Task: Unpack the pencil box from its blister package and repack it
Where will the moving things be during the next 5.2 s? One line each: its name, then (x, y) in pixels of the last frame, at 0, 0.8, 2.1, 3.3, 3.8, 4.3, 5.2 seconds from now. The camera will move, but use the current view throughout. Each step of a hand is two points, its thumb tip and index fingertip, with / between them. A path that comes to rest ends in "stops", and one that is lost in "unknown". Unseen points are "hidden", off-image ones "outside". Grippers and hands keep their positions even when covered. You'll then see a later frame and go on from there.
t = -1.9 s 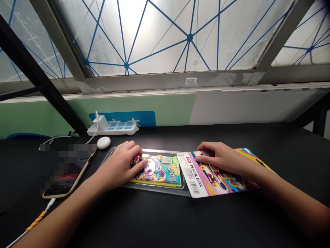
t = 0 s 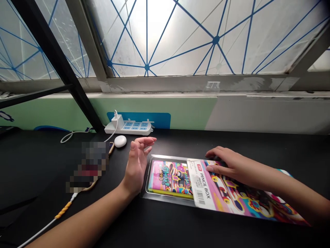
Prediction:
colorful printed backing card: (242, 192) (201, 184) (201, 170) (190, 185) (187, 147) (189, 148) (188, 158)
green cartoon pencil box: (175, 179) hidden hidden (185, 167) (184, 163) (184, 164) hidden
clear plastic blister tray: (173, 180) hidden hidden (189, 170) (187, 162) (187, 163) hidden
left hand: (131, 140)/(152, 141) (150, 157)/(152, 144) (152, 139)/(158, 146) (165, 181)/(171, 156) (163, 168)/(177, 153) (159, 150)/(151, 128) (169, 171)/(164, 169)
right hand: (207, 166)/(206, 160) (186, 165)/(187, 155) (217, 164)/(230, 159) (206, 176)/(203, 155) (215, 177)/(214, 142) (219, 171)/(219, 146) (215, 173)/(208, 171)

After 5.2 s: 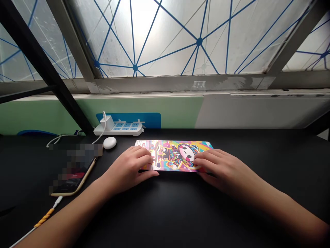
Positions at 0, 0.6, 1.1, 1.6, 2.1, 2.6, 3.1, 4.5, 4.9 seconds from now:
colorful printed backing card: (175, 156) (182, 156) (192, 159) (191, 158) (224, 160) (219, 159) (199, 161) (200, 156) (211, 157)
green cartoon pencil box: hidden hidden hidden hidden (163, 157) (160, 154) (141, 153) (150, 157) (156, 157)
clear plastic blister tray: hidden hidden hidden hidden (160, 158) (157, 156) (138, 155) (147, 158) (153, 158)
left hand: (156, 170)/(152, 167) (144, 151)/(139, 159) (151, 153)/(142, 161) (149, 150)/(138, 157) (141, 148)/(131, 152) (150, 149)/(139, 158) (127, 152)/(115, 155) (164, 171)/(158, 149) (164, 170)/(158, 149)
right hand: (200, 168)/(194, 167) (191, 183)/(182, 160) (168, 188)/(161, 161) (162, 187)/(152, 159) (195, 179)/(182, 157) (187, 174)/(176, 156) (196, 172)/(180, 162) (187, 185)/(176, 160) (201, 187)/(191, 161)

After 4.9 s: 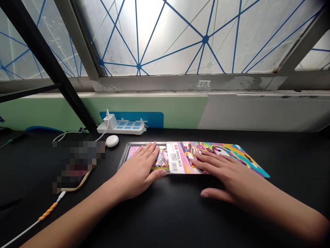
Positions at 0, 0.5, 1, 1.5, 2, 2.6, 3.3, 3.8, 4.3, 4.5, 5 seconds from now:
colorful printed backing card: (214, 158) (222, 163) (240, 165) (223, 195) (176, 185) (176, 185) (176, 171) stops
green cartoon pencil box: (157, 157) (158, 156) (157, 152) (152, 146) (165, 149) (168, 151) (169, 152) (170, 152) (165, 150) (171, 150) (169, 197)
clear plastic blister tray: (155, 158) (156, 158) (156, 154) (154, 147) (166, 150) (171, 153) (166, 155) stops
left hand: (165, 170)/(160, 149) (165, 170)/(163, 149) (153, 156)/(157, 144) (151, 151)/(152, 141) (152, 151)/(153, 143) (157, 161)/(158, 145) (155, 159)/(155, 145) (152, 153)/(151, 139) (145, 151)/(146, 133) (146, 157)/(149, 144) (134, 223)/(139, 178)
right hand: (202, 189)/(193, 162) (187, 177)/(174, 164) (212, 166)/(188, 160) (198, 217)/(173, 198) (135, 214)/(129, 186) (143, 204)/(135, 193) (180, 151)/(182, 145) (182, 161)/(183, 145) (185, 154)/(184, 142) (195, 154)/(190, 147) (210, 212)/(200, 214)

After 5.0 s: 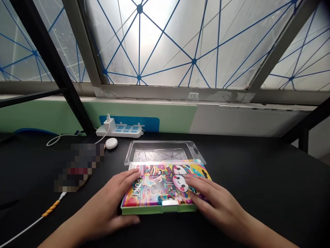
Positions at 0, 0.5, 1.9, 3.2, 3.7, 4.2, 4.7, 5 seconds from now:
green cartoon pencil box: (165, 191) (168, 187) (174, 184) (170, 186) (171, 186) (173, 186) (175, 188) (173, 168)
left hand: (134, 214)/(140, 174) (132, 201)/(134, 164) (135, 187)/(137, 180) (138, 213)/(136, 160) (125, 199)/(138, 169) (129, 194)/(137, 167) (138, 210)/(133, 161) (142, 176)/(131, 142)
right hand: (198, 198)/(190, 200) (195, 207)/(191, 180) (201, 184)/(198, 170) (169, 169)/(169, 172) (207, 241)/(194, 227) (211, 208)/(203, 169) (206, 198)/(203, 169) (204, 180)/(204, 156)

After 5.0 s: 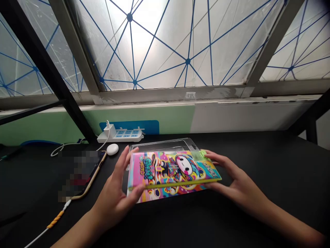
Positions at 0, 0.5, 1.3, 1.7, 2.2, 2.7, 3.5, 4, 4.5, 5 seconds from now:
colorful printed backing card: (170, 191) (170, 191) (170, 178) (176, 187) (184, 204) (213, 170) (221, 168) (221, 166) (217, 169) (224, 165)
green cartoon pencil box: (173, 170) (163, 151) (159, 151) (151, 151) (151, 150) (151, 163) (157, 164) stops
clear plastic blister tray: (164, 147) (164, 147) (160, 149) (153, 150) (153, 149) (153, 161) (160, 162) stops
left hand: (142, 180)/(129, 146) (147, 160)/(141, 144) (141, 164)/(145, 150) (146, 160)/(145, 146) (143, 155)/(146, 148) (146, 159)/(147, 158) (148, 165)/(150, 156) (147, 166)/(150, 156) (152, 173)/(152, 157) (151, 176)/(152, 157)
right hand: (206, 180)/(205, 155) (184, 156)/(184, 144) (179, 211)/(163, 178) (175, 197)/(169, 179) (176, 181)/(184, 179) (197, 151)/(205, 156) (199, 155)/(205, 159) (200, 153)/(207, 156) (196, 155)/(203, 157) (201, 153)/(209, 154)

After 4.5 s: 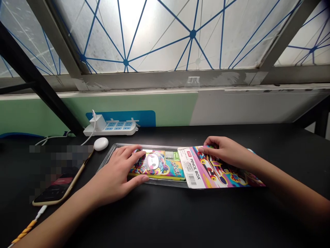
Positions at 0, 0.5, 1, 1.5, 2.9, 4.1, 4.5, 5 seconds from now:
colorful printed backing card: (222, 167) (229, 163) (226, 168) (234, 170) (238, 182) (191, 177) (171, 177) (177, 177)
green cartoon pencil box: (152, 165) (153, 162) (153, 163) (153, 164) (160, 173) (127, 174) hidden hidden
clear plastic blister tray: (152, 167) (154, 164) (153, 165) (153, 166) (158, 175) (125, 175) hidden hidden
left hand: (145, 174)/(146, 154) (144, 177)/(146, 154) (147, 183)/(147, 154) (146, 182)/(147, 153) (161, 202)/(163, 164) (109, 146)/(129, 140) (108, 144)/(126, 138) (129, 155)/(132, 143)
right hand: (198, 151)/(205, 153) (203, 149)/(212, 150) (200, 148)/(208, 151) (194, 161)/(195, 150) (190, 172)/(191, 158) (137, 170)/(147, 153) (121, 171)/(131, 151) (199, 148)/(197, 149)

